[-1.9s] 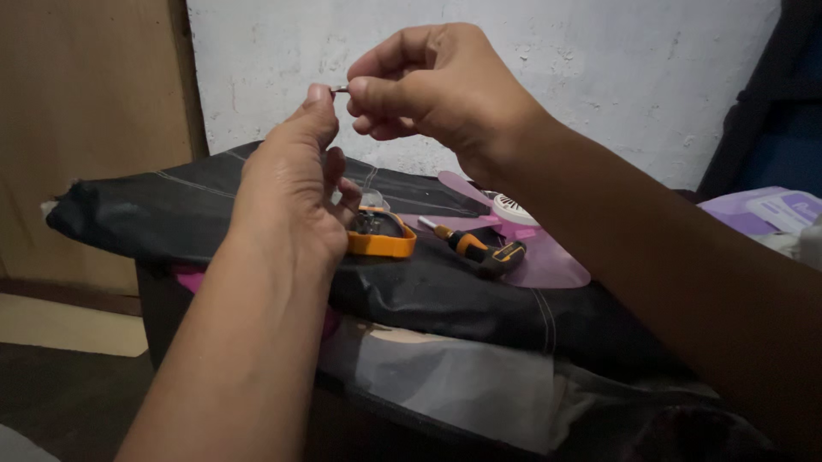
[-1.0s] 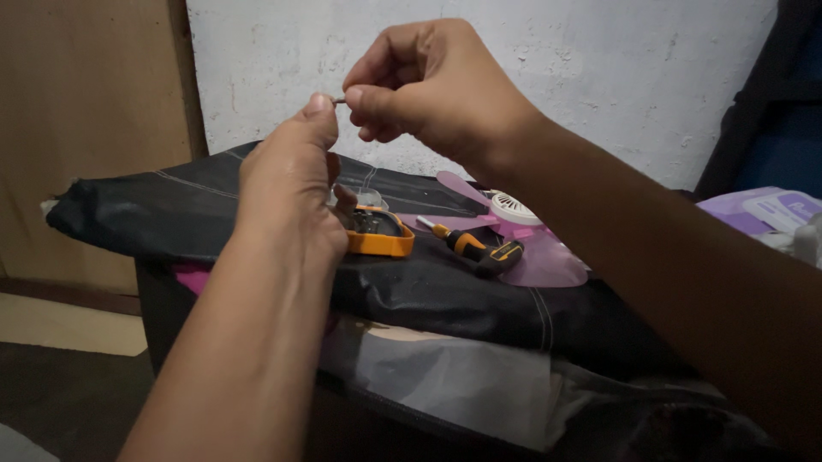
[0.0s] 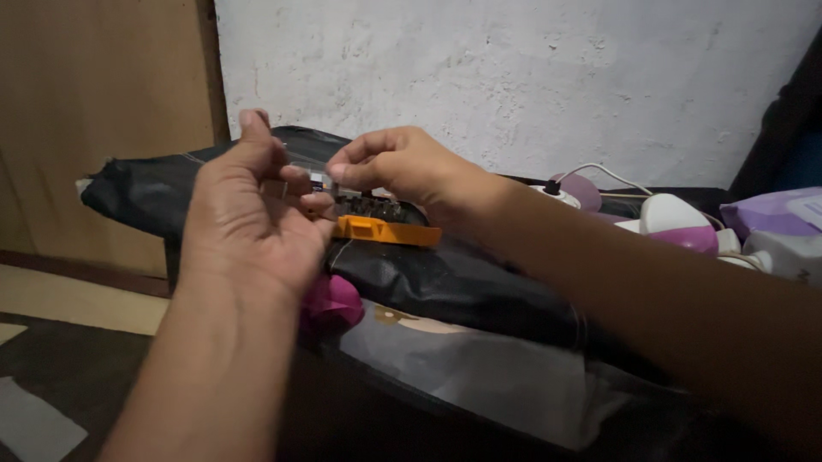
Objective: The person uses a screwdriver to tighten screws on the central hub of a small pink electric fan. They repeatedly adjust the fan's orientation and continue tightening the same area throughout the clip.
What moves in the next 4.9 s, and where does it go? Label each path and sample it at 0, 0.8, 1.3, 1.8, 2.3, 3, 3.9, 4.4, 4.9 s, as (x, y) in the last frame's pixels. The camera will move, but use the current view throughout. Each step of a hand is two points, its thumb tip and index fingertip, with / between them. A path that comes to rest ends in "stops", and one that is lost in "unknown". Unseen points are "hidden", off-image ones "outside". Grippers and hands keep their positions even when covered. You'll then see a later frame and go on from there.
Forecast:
small metal screwdriver bit: hidden hidden hidden hidden (391, 117) (374, 106) (372, 118) (376, 131) (449, 143)
left hand: (246, 106)/(265, 126) (288, 111)/(299, 133) (313, 116)/(327, 129) (330, 117)/(340, 141) (351, 102)/(363, 115) (353, 97)/(355, 111) (356, 110)/(365, 122) (361, 129)/(357, 161) (380, 144)/(356, 151)
right hand: (336, 174)/(333, 174) (390, 176)/(382, 177) (409, 202)/(402, 198) (382, 203)/(378, 192) (390, 93)/(385, 104) (388, 101)/(390, 97) (378, 117)/(386, 113) (385, 131)/(395, 129) (452, 132)/(438, 142)

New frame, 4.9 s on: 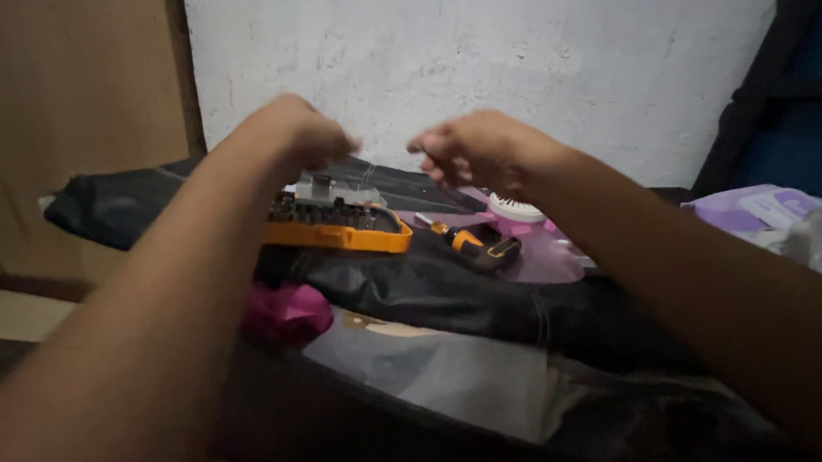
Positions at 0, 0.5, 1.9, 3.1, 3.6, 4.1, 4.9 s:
orange and black T-handle screwdriver: (467, 243) (467, 243) (520, 251) (586, 234) (608, 235) (602, 242) (592, 247)
small metal screwdriver bit: (419, 149) hidden hidden hidden (594, 101) (582, 111) (566, 115)
left hand: (351, 151)/(327, 158) (340, 162)/(312, 166) (494, 193)/(443, 158) (564, 153)/(549, 147) (584, 164)/(570, 154) (586, 167)/(575, 157) (570, 164)/(567, 150)
right hand: (421, 139)/(408, 149) (421, 181)/(418, 181) (504, 162)/(501, 156) (535, 113)/(529, 120) (604, 75)/(583, 87) (586, 102)/(575, 104) (562, 97)/(562, 109)

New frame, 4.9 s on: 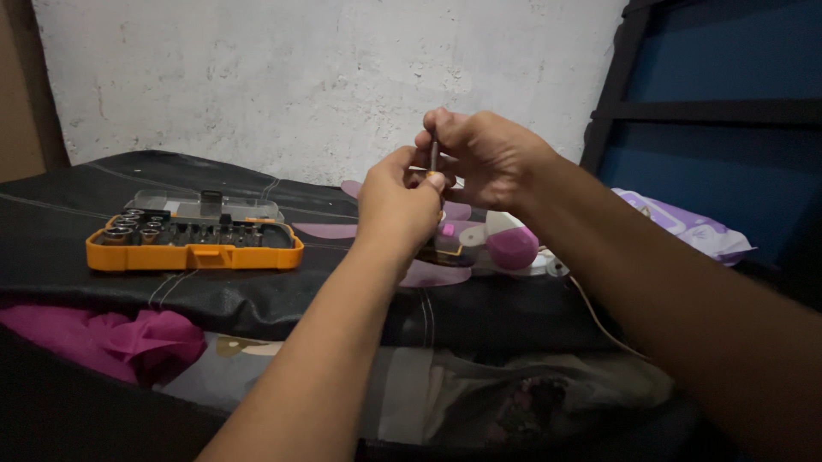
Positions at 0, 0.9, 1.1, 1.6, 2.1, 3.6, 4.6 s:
orange and black T-handle screwdriver: (439, 250) (451, 226) (421, 189) (496, 163) (581, 118) (562, 94) (504, 101)
small pink electric fan: (448, 226) (448, 226) (448, 226) (439, 221) (472, 123) (465, 138) (464, 139)
small metal screwdriver bit: (434, 133) (448, 134) (366, 129) (455, 161) hidden hidden (452, 132)
left hand: (440, 177)/(438, 165) (449, 172)/(446, 163) (405, 152)/(396, 150) (453, 232)/(389, 204) (479, 162)/(429, 91) (436, 117)/(477, 140) (426, 116)/(474, 138)
right hand: (430, 117)/(430, 128) (451, 140)/(436, 142) (466, 168)/(438, 172) (517, 149)/(501, 166) (560, 94)/(570, 75) (538, 78)/(535, 92) (510, 82)/(503, 105)

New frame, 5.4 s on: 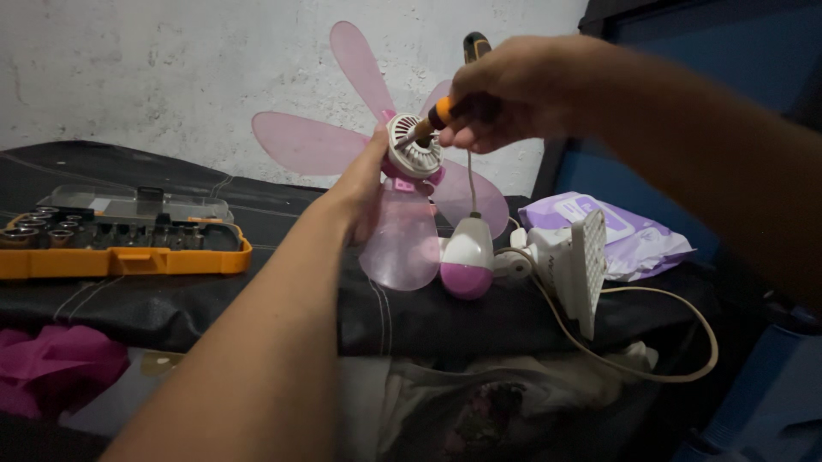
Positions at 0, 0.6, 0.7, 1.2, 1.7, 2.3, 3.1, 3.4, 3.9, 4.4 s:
orange and black T-handle screwdriver: (446, 112) (446, 117) (440, 119) (449, 136) (451, 133) (448, 136) (457, 129) (452, 141) (460, 124) (450, 138)
small pink electric fan: (414, 148) (417, 157) (413, 154) (416, 153) (416, 163) (415, 159) (415, 161) (417, 163) (417, 160) (406, 169)
left hand: (379, 123)/(428, 149) (385, 126)/(433, 165) (383, 126)/(434, 163) (385, 128)/(427, 147) (391, 127)/(434, 155) (388, 129)/(432, 152) (389, 130)/(432, 154) (392, 132)/(433, 160) (392, 127)/(433, 151) (388, 137)/(426, 167)
right hand: (455, 89)/(448, 112) (448, 128)/(453, 119) (445, 126)/(451, 119) (442, 127)/(438, 140) (470, 142)/(436, 141) (439, 127)/(428, 140) (443, 118)/(437, 135) (475, 157)/(416, 145) (443, 110)/(438, 133) (464, 153)/(416, 156)

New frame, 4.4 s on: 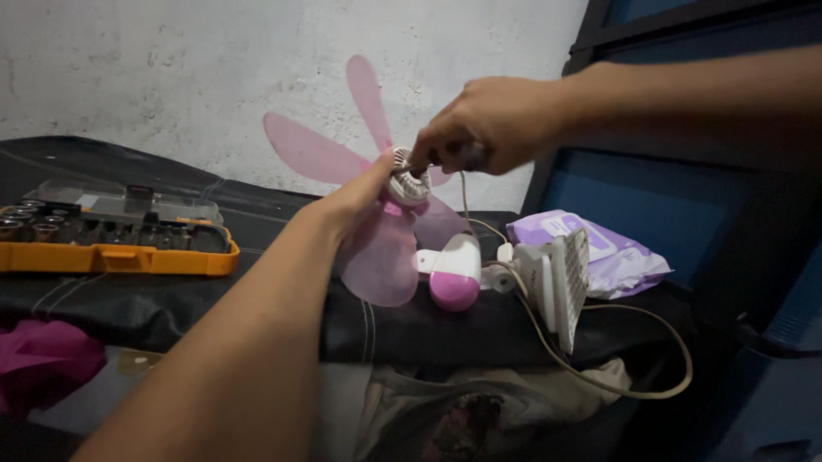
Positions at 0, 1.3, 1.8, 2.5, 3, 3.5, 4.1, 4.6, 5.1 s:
orange and black T-handle screwdriver: (452, 151) (353, 159) (357, 159) (353, 159) (351, 160) (355, 157) (348, 159) (355, 159) (348, 160)
small pink electric fan: (407, 178) (361, 235) stops
left hand: (392, 147)/(426, 177) (359, 199)/(349, 192) (357, 213)/(347, 207) (359, 213)/(341, 205) (361, 194)/(347, 194) (364, 196)/(343, 195) (357, 198)/(339, 195) (357, 218)/(338, 218) (360, 208)/(344, 199)
right hand: (465, 166)/(419, 166) (349, 157)/(352, 143) (354, 154)/(362, 145) (341, 147)/(341, 135) (335, 148)/(338, 139) (339, 147)/(351, 142) (337, 150)/(330, 141) (328, 141)/(355, 141) (330, 148)/(348, 142)

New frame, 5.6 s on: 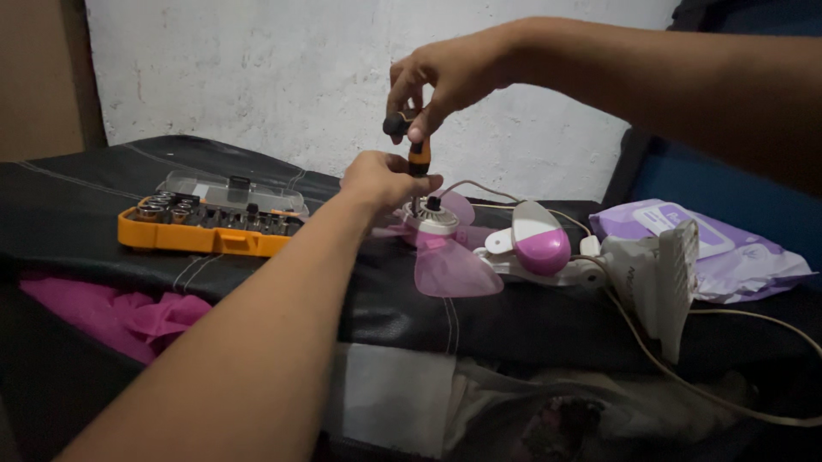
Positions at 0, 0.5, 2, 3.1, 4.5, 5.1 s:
orange and black T-handle screwdriver: (419, 151) (419, 152) (430, 149) (419, 160) (418, 185) (477, 123)
small pink electric fan: (435, 223) (435, 223) (435, 223) (435, 223) (445, 229) (465, 152)
left hand: (437, 184)/(411, 179) (433, 193)/(414, 189) (430, 187)/(414, 183) (422, 206)/(411, 195) (441, 223)/(445, 223) (440, 165)/(429, 222)
right hand: (409, 149)/(394, 133) (424, 146)/(399, 142) (421, 124)/(400, 109) (435, 143)/(407, 153) (414, 201)/(423, 176) (454, 153)/(489, 124)

